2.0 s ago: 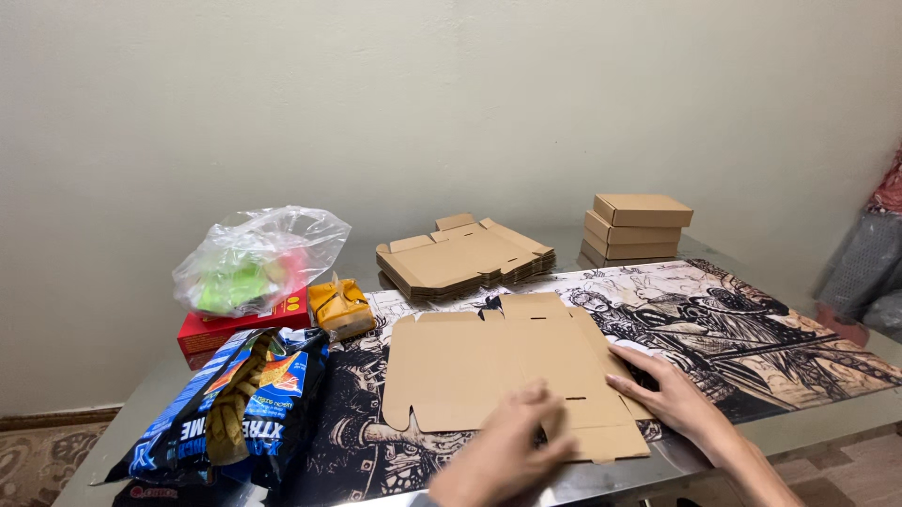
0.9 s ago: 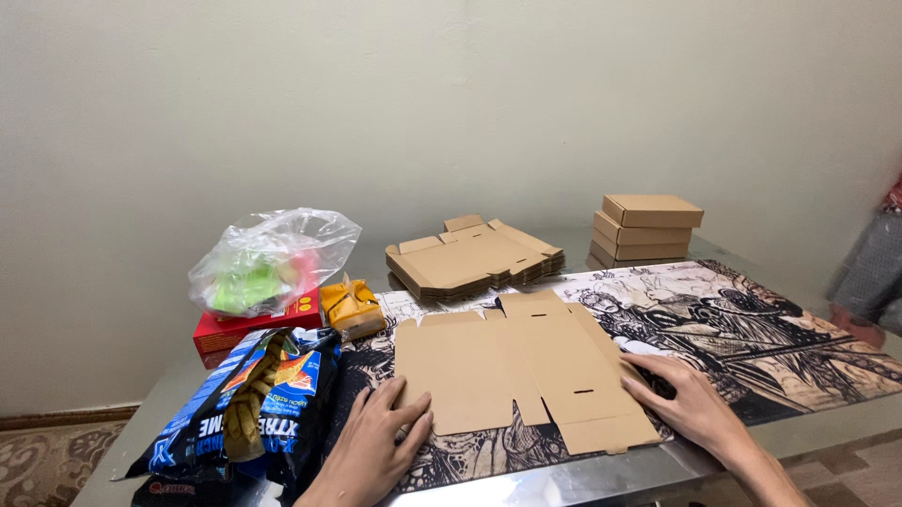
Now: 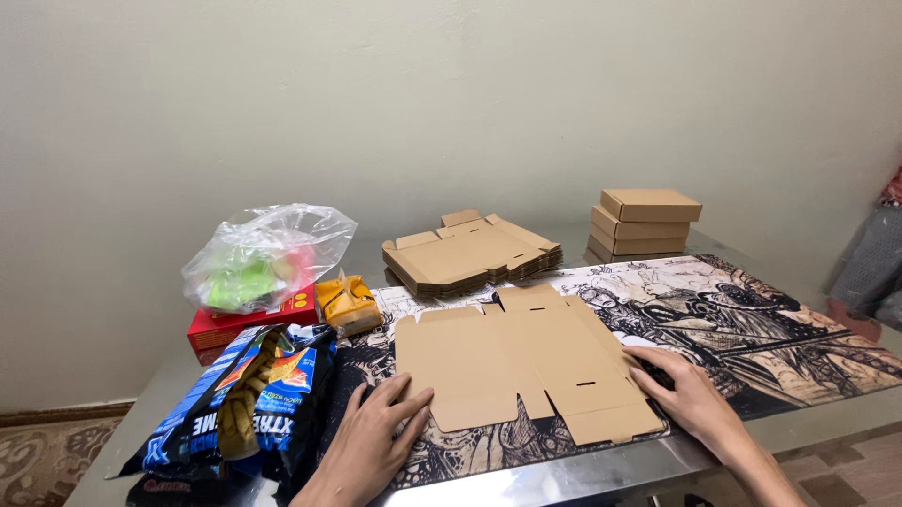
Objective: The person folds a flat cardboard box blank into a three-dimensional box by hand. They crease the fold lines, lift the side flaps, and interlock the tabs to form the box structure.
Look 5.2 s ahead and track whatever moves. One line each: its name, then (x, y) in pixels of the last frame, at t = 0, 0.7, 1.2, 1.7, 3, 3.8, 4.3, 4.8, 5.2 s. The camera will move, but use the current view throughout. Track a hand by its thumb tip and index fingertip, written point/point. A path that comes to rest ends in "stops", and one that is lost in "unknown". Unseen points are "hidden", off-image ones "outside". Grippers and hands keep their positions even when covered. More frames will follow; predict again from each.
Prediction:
left hand: (423, 415)/(433, 395) (406, 423)/(421, 426) (422, 417)/(424, 421) (425, 415)/(430, 411) (436, 422)/(441, 418) stops
right hand: (632, 373)/(624, 351) (631, 372)/(622, 353) (622, 395)/(615, 351) (630, 381)/(622, 354) (589, 414)/(582, 355) (611, 407)/(605, 345) (604, 404)/(599, 347) (581, 409)/(577, 357) (555, 416)/(552, 371)

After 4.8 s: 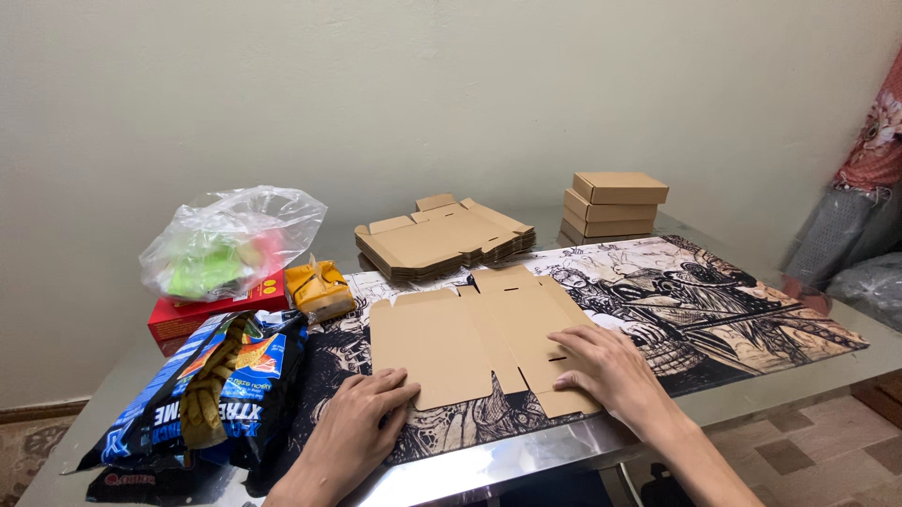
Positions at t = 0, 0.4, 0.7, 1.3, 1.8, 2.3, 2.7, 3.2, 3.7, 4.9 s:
flat brown cardboard box blank: (488, 341) (488, 342) (502, 339) (501, 339) (507, 341) (495, 356) (492, 360) (491, 363) stops
left hand: (411, 403)/(419, 398) (413, 404)/(417, 403) (424, 410)/(435, 403) (430, 414)/(437, 390) (443, 418)/(423, 435) (425, 336)/(415, 330) (430, 336)/(411, 320) (430, 335)/(413, 324) (449, 332)/(428, 320) (505, 352)/(464, 313)
right hand: (554, 385)/(550, 335) (529, 392)/(526, 349) (546, 382)/(545, 345) (534, 385)/(516, 367) (515, 393)/(503, 383) (485, 414)/(480, 405) (481, 382)/(470, 361) (469, 339)/(455, 321) (477, 349)/(485, 310) (517, 313)/(525, 289)

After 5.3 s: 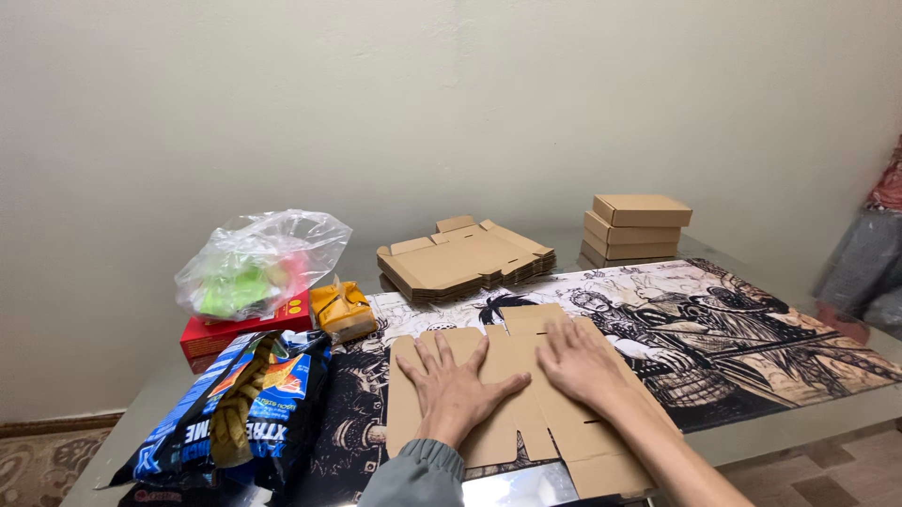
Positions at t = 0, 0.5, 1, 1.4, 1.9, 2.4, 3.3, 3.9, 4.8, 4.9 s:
left hand: (527, 375)/(485, 337) (528, 373)/(486, 334) (550, 386)/(524, 354) (505, 374)/(493, 352) (454, 360)/(438, 338) (447, 359)/(441, 344) (446, 363)/(437, 345) (446, 361)/(440, 345) (440, 360)/(435, 374) (441, 360)/(438, 369)
right hand: (536, 350)/(546, 321) (571, 354)/(587, 313) (561, 356)/(560, 327) (579, 368)/(568, 342) (516, 378)/(527, 358) (510, 407)/(504, 369) (534, 358)/(549, 336) (604, 383)/(596, 355) stops

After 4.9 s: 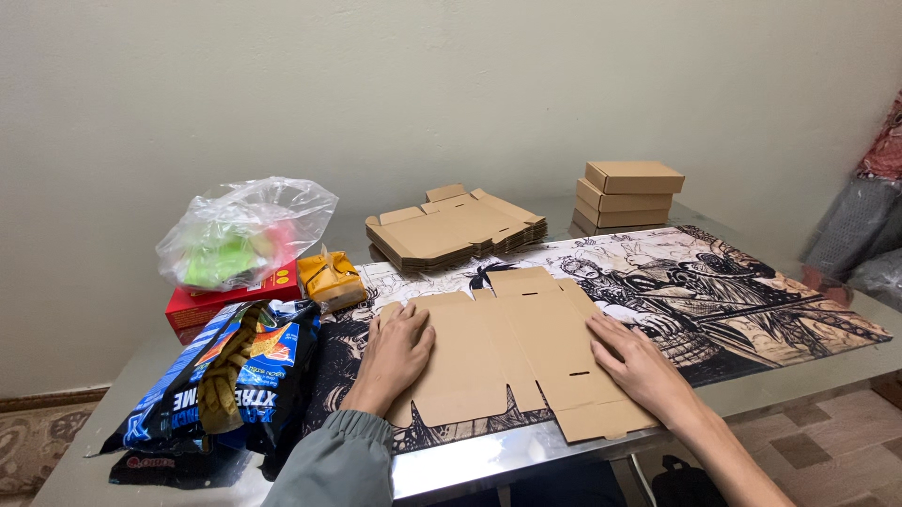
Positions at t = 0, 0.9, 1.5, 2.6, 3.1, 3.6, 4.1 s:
left hand: (430, 326)/(427, 335) (430, 325)/(429, 331) (425, 321)/(424, 307) (400, 330)/(407, 318) (402, 345)/(410, 311) (416, 346)/(413, 315) (405, 331)/(391, 312)

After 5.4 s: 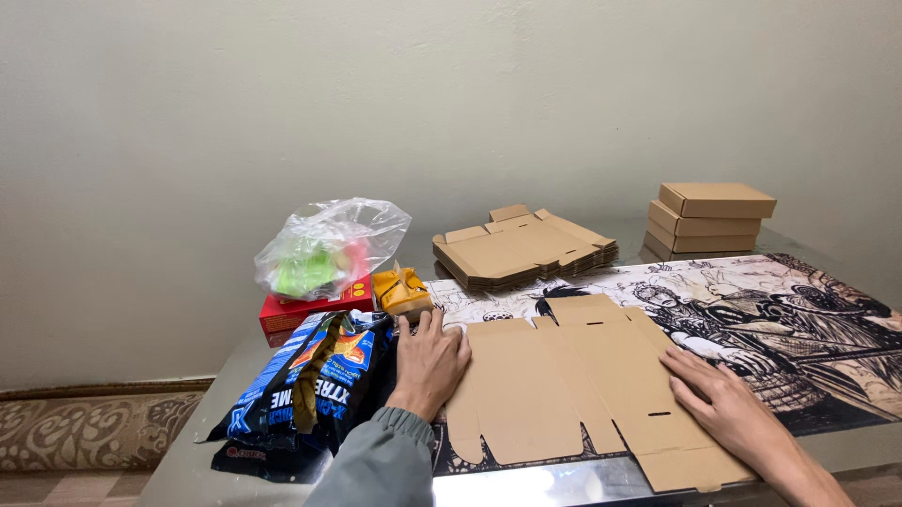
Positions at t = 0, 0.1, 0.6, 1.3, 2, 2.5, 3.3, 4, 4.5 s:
flat brown cardboard box blank: (579, 380) (579, 380) (579, 380) (579, 380) (579, 380) (579, 380) (574, 387) (584, 381) (607, 374)
left hand: (465, 337)/(451, 340) (466, 338)/(453, 337) (447, 342)/(449, 345) (447, 343)/(455, 326) (455, 345)/(461, 328) (462, 341)/(460, 329) (495, 409)/(479, 384) (466, 365)/(458, 328) (424, 343)/(442, 316)
right hand: (672, 386)/(658, 355) (673, 386)/(659, 357) (672, 386)/(657, 357) (672, 385)/(657, 356) (672, 386)/(659, 356) (671, 385)/(658, 356) (672, 384)/(667, 353) (736, 362)/(711, 332) (745, 375)/(710, 336)

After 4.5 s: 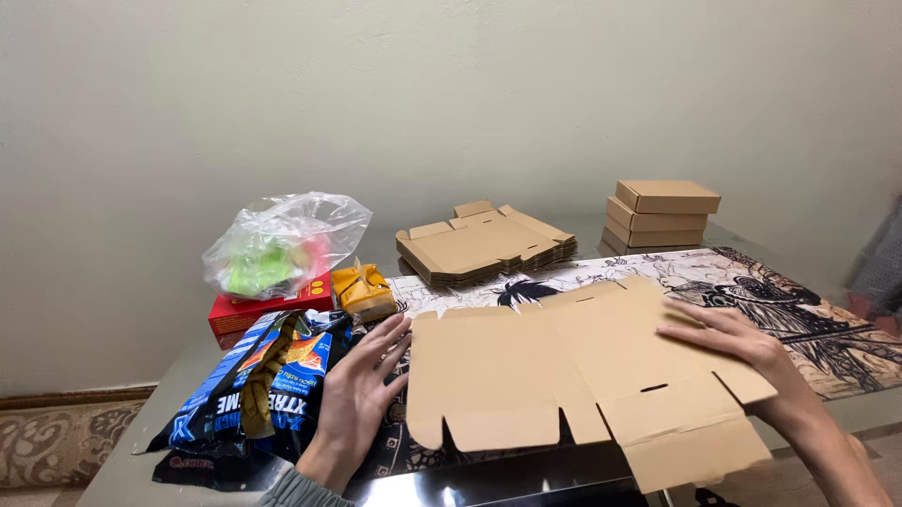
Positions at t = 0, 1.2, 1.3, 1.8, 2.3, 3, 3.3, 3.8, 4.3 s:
flat brown cardboard box blank: (564, 366) (519, 303) (517, 299) (493, 271) (498, 260) (497, 266) (503, 268) (495, 264) (493, 278)
left hand: (381, 342)/(401, 313) (481, 392)/(480, 380) (471, 389)/(472, 373) (452, 376)/(445, 354) (461, 382)/(455, 350) (459, 383)/(447, 345) (462, 388)/(449, 348) (460, 383)/(453, 349) (470, 396)/(467, 366)
right hand: (690, 363)/(659, 327) (568, 376)/(558, 380) (573, 374)/(555, 383) (588, 367)/(580, 374) (594, 356)/(594, 373) (594, 359)/(590, 365) (598, 361)/(602, 376) (587, 367)/(589, 386) (587, 369)/(588, 372)

